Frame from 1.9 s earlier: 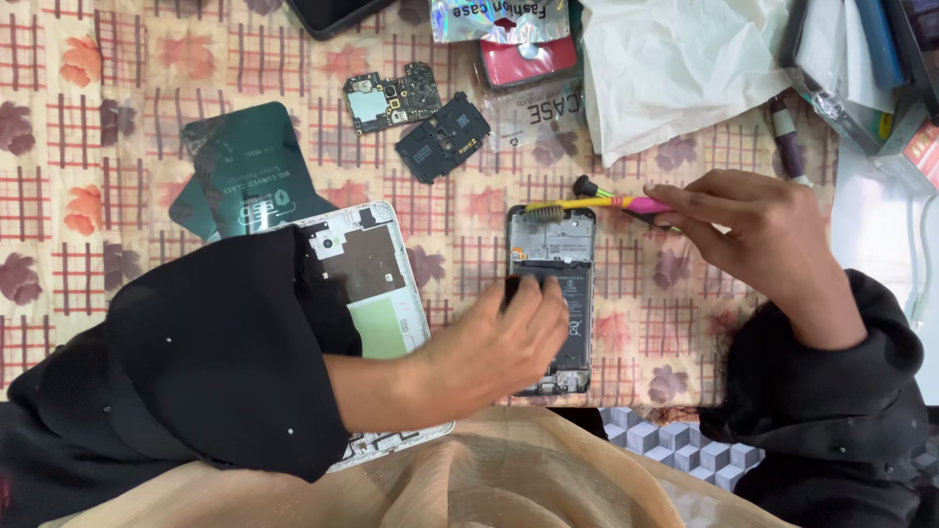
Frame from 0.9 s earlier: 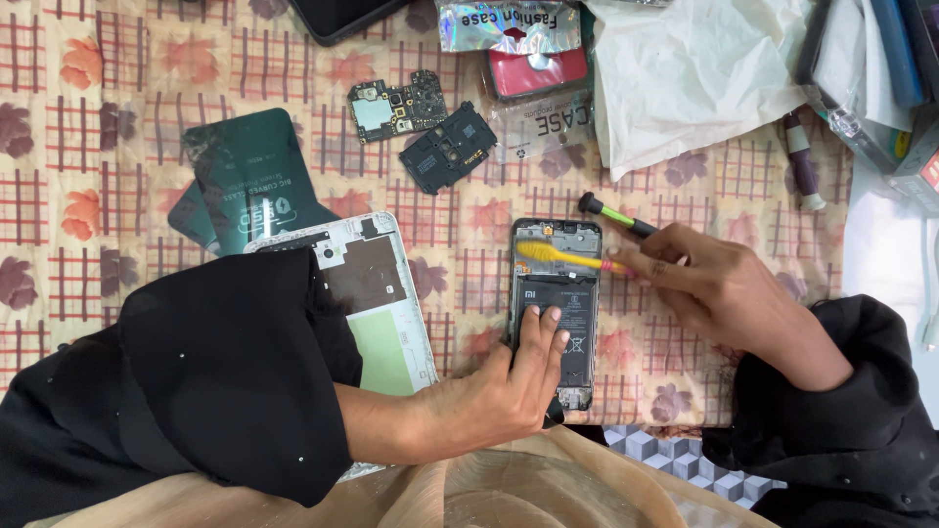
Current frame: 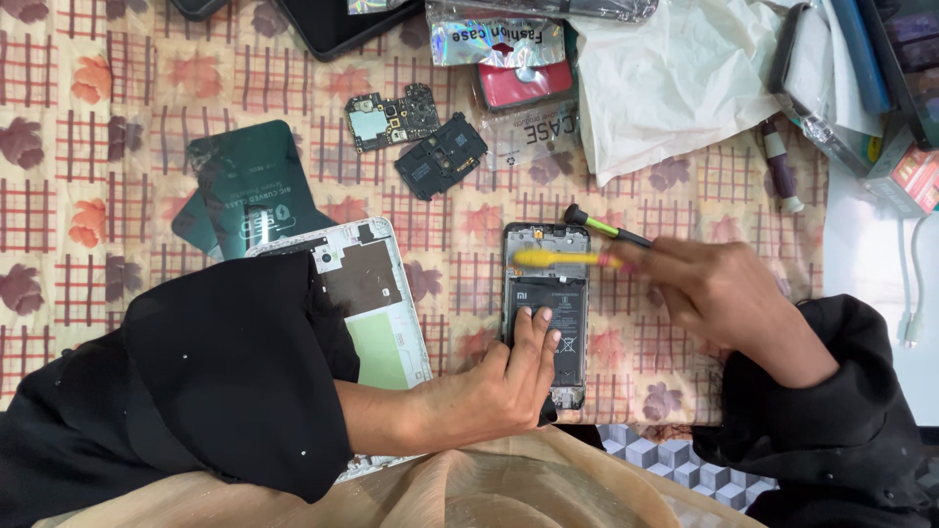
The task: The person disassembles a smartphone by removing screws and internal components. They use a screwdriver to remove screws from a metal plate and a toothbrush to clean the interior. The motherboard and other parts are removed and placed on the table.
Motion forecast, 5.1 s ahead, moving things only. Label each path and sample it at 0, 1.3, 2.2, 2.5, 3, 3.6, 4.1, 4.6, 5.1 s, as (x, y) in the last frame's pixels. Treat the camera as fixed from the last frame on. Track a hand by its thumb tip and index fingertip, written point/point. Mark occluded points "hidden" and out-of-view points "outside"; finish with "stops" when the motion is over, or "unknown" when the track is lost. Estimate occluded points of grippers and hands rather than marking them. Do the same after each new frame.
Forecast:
yellow and pink toothbrush: (622, 261) (685, 221) (648, 257) (615, 259) (605, 233) (601, 231) (636, 241) (643, 257) (657, 217)
left hand: (502, 345)/(544, 324) (490, 329)/(539, 310) (492, 327)/(540, 308) (497, 332)/(538, 305) (499, 332)/(537, 306) (503, 335)/(539, 306) stops
right hand: (655, 273)/(611, 249) (723, 224)/(689, 212) (696, 267)/(653, 256) (665, 260)/(623, 260) (656, 246)/(612, 225) (643, 245)/(604, 213) (654, 254)/(639, 259) (664, 263)/(645, 273) (686, 225)/(666, 215)

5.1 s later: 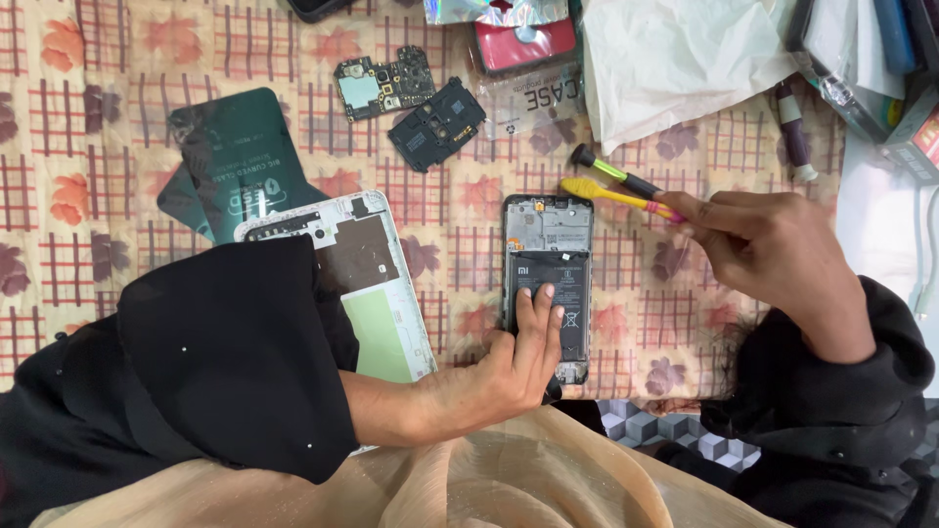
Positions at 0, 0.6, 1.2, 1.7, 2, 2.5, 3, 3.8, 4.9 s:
yellow and pink toothbrush: (669, 213) (685, 253) (700, 257) (678, 255) (665, 256) (678, 215) (732, 156) (740, 161) (740, 161)
black and green screwdriver: (634, 182) (634, 182) (634, 182) (634, 182) (634, 182) (634, 182) (634, 182) (820, 207) (781, 296)
phone motherboard: (384, 84) (384, 84) (384, 84) (384, 84) (384, 84) (384, 84) (384, 84) (532, 85) (614, 239)
left hand: (514, 329)/(549, 301) (504, 323)/(552, 305) (520, 337)/(552, 305) (521, 349)/(547, 307) (524, 362)/(540, 311) (531, 389)/(532, 315) (481, 162)/(474, 129) (476, 135)/(452, 65) (555, 257)/(570, 210)
right hand: (699, 222)/(678, 212) (712, 266)/(682, 256) (724, 276)/(686, 248) (721, 272)/(671, 249) (683, 270)/(651, 252) (710, 214)/(684, 208) (750, 174)/(735, 149) (746, 187)/(755, 169) (629, 243)/(626, 228)

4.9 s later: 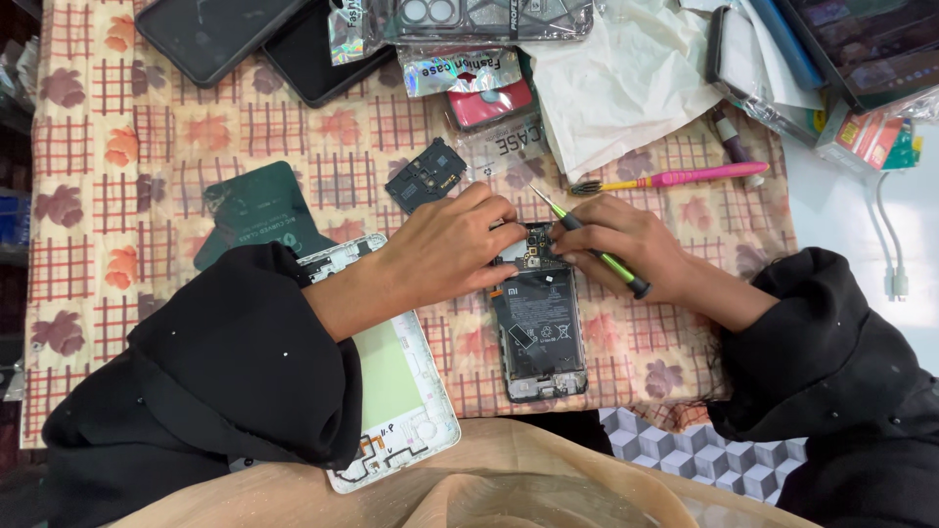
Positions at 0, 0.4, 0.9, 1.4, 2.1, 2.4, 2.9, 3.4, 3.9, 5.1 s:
black and green screwdriver: (591, 243) (589, 238) (590, 280) (576, 276) (557, 286) (572, 276) (573, 295) (577, 284) (565, 285) (562, 303)
phone motherboard: (531, 246) (531, 255) (520, 253) (519, 249) (521, 243) (518, 245) (514, 245) (507, 248) (500, 246) (501, 241)
left hand: (509, 279)/(514, 238) (507, 285)/(511, 243) (487, 271)/(486, 265) (488, 275)/(503, 264) (485, 277)/(484, 272) (488, 273)/(492, 264) (489, 284)/(497, 273) (489, 287)/(505, 275) (493, 289)/(505, 276) (481, 274)/(471, 263)
right hand: (571, 261)/(562, 247) (569, 255)/(560, 240) (558, 285)/(559, 282) (552, 280)/(547, 273) (565, 298)/(544, 285) (580, 275)/(552, 273) (565, 306)/(560, 296) (561, 295)/(556, 284) (558, 297)/(545, 286) (553, 337)/(536, 310)

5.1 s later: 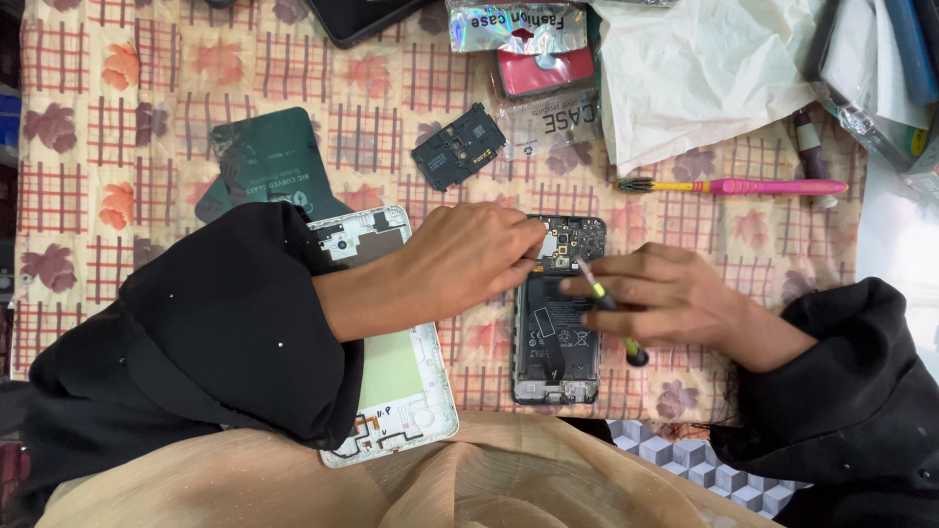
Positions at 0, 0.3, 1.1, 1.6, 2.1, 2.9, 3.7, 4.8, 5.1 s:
black and green screwdriver: (610, 308) (581, 308) (581, 306) (586, 305) (581, 320) (588, 297) (642, 277) (659, 280) (676, 268)
phone motherboard: (563, 242) (563, 240) (562, 237) (564, 234) (562, 236) (564, 236) (574, 241) (578, 254) (580, 256)
left hand: (525, 266)/(516, 252) (518, 262)/(519, 251) (531, 242)/(523, 237) (522, 251)/(521, 240) (534, 261)/(541, 247) (532, 254)/(521, 244) (536, 264)/(541, 248) (530, 271)/(530, 272) (532, 220)/(560, 188)
right hand: (594, 343)/(583, 314) (569, 329)/(568, 303) (572, 312)/(572, 301) (570, 315)/(576, 296) (576, 325)/(569, 313) (572, 311)/(578, 293) (613, 271)/(634, 282) (634, 282)/(649, 285) (645, 258)/(663, 260)

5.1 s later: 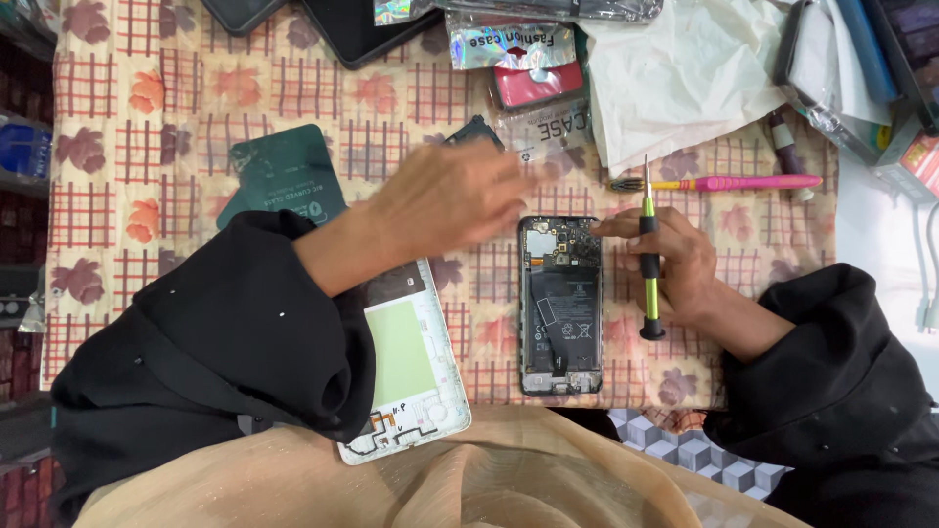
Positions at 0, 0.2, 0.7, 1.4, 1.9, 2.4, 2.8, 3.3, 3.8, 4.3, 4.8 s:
black and green screwdriver: (648, 249) (647, 255) (673, 266) (677, 241) (668, 225) (653, 243) (655, 248) (656, 249) (641, 263) (638, 256) (629, 240)
black motherboard cover plate: (472, 138) (467, 152) (478, 145) (551, 235) stops
left hand: (515, 211)/(540, 180) (469, 199)/(446, 110) (457, 175)/(451, 152) (544, 240)/(556, 206) (541, 255)/(551, 211) (527, 266)/(547, 229) (532, 280)/(541, 230) (529, 275)/(535, 233) (526, 266)/(545, 229) stops
right hand: (621, 244)/(635, 241) (622, 249)/(636, 247) (639, 253)/(643, 236) (643, 244)/(637, 219) (636, 256)/(708, 199) (618, 252)/(751, 223) (632, 250)/(743, 230) (637, 254)/(752, 238) (622, 253)/(672, 234) (616, 252)/(689, 250) (609, 250)/(702, 236)

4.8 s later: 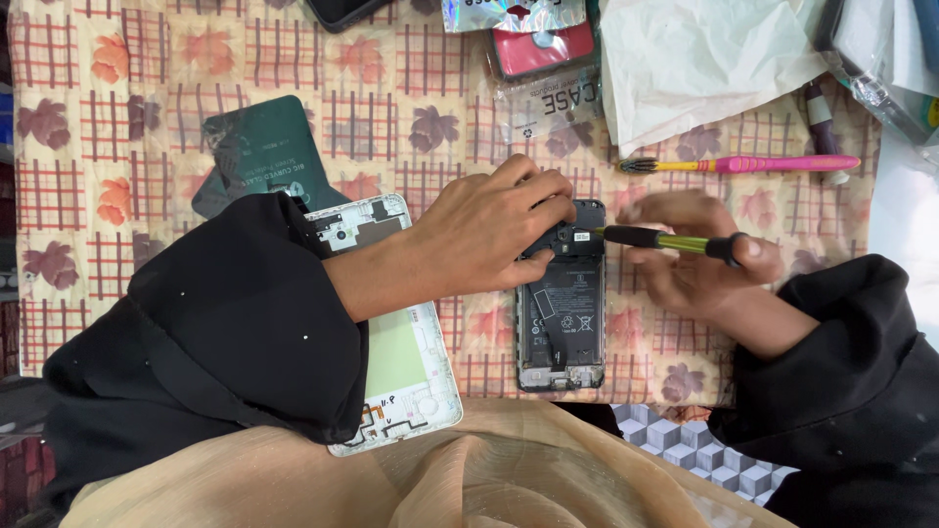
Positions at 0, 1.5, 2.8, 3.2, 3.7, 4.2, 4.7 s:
black and green screwdriver: (660, 239) (637, 229) (647, 205) (646, 209) (640, 217) (649, 205) (621, 217)
left hand: (542, 257)/(558, 215) (576, 239)/(589, 192) (550, 269)/(552, 200) (547, 255)/(551, 192) stops
right hand: (636, 246)/(751, 241) (592, 269)/(669, 216) (624, 259)/(704, 204) (625, 242)/(691, 207) (606, 236)/(680, 203) (606, 233)/(702, 186) (606, 237)/(650, 220)

